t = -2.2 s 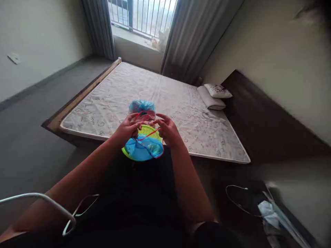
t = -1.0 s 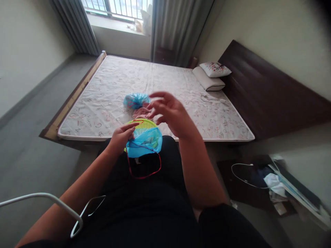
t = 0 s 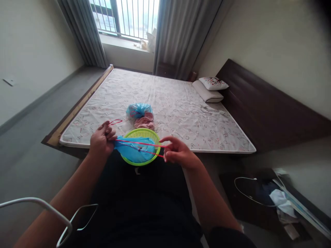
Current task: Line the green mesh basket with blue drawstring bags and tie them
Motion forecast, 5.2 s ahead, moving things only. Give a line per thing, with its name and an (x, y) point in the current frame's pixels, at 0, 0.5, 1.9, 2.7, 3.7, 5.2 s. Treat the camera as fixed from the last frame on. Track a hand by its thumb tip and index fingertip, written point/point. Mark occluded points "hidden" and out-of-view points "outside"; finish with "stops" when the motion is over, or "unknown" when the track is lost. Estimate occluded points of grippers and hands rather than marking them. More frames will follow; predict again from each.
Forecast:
large blue drawstring bag: (137, 149) (144, 149) (141, 147) (146, 143) (143, 151) (147, 150)
left hand: (111, 123)/(110, 123) (136, 130)/(136, 129) (122, 125)/(122, 121) (127, 124)/(127, 119) (138, 144)/(144, 137) (142, 133)/(141, 141)
right hand: (162, 153)/(158, 143) (166, 121)/(168, 121) (176, 128)/(177, 129) (128, 148)/(130, 151) (138, 135)/(136, 137) (146, 134)/(144, 130)

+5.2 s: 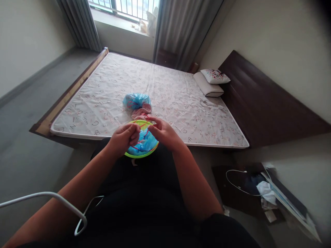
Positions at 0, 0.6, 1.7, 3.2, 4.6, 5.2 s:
large blue drawstring bag: (144, 143) (147, 145) (139, 138) (138, 150) (140, 140) (129, 122)
left hand: (139, 125)/(138, 133) (149, 144)/(151, 137) (156, 153)/(156, 151) (143, 136)/(140, 146) (129, 130)/(132, 133) unknown
right hand: (143, 126)/(142, 122) (157, 109)/(157, 120) (178, 99)/(176, 105) (142, 144)/(138, 141) (170, 116)/(169, 119) (150, 139)/(158, 127)

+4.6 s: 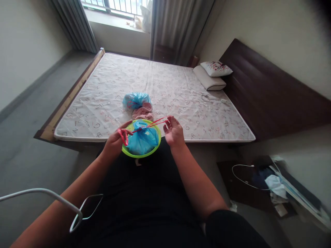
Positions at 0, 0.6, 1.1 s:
green mesh basket: (141, 139) (139, 139) (153, 127)
large blue drawstring bag: (141, 140) (129, 123) (122, 111)
right hand: (170, 114)/(170, 117) (152, 138)/(160, 126) (164, 133)/(165, 129)

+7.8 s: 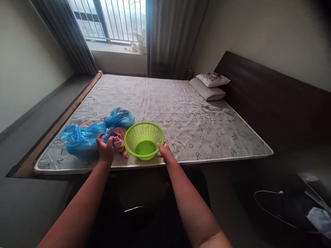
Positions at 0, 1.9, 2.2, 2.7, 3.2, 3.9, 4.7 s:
left hand: (110, 137)/(104, 134) (126, 130)/(131, 131) (125, 129)/(131, 131) (126, 129)/(131, 131) (127, 129)/(131, 132) (131, 133)/(130, 132) (131, 134)/(130, 132)
right hand: (157, 143)/(157, 142) (160, 131)/(159, 132) stops

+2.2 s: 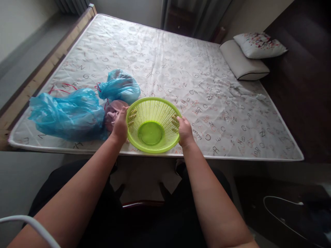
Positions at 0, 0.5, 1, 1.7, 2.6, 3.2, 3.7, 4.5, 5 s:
green mesh basket: (154, 126) (154, 126) (154, 126) (154, 126) (155, 127) (161, 122) (173, 120) stops
left hand: (125, 105)/(134, 109) (127, 106)/(134, 109) (128, 106)/(133, 110) (134, 112)/(133, 110) (134, 113)/(133, 110) (127, 107)/(124, 108) (114, 100)/(110, 99) (95, 86)/(101, 90) (100, 81)/(109, 82)
right hand: (176, 116)/(174, 116) (177, 116)/(175, 116) (176, 115)/(175, 116) (176, 116)/(174, 116) (176, 116)/(174, 117) (184, 115)/(183, 114) (197, 115)/(195, 113) (197, 117)/(195, 115) (198, 117)/(198, 114)

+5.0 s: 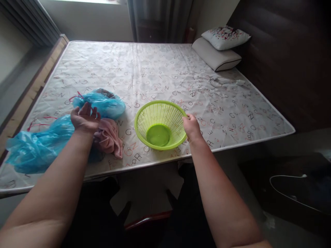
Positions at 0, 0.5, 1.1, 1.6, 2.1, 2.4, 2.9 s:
small blue drawstring bag: (102, 105) (118, 115) (126, 127) (127, 125) (127, 124) stops
left hand: (78, 107)/(87, 105) (111, 146)/(112, 142) (123, 146)/(119, 148) (119, 138)/(117, 140) (119, 138)/(117, 134) (124, 139)/(121, 132) (127, 141)/(126, 134)
right hand: (182, 118)/(181, 115) (154, 133)/(146, 130) (127, 141)/(131, 136) (133, 147)/(133, 144) (130, 153)/(131, 140) (130, 152)/(125, 140) (130, 154)/(121, 144)

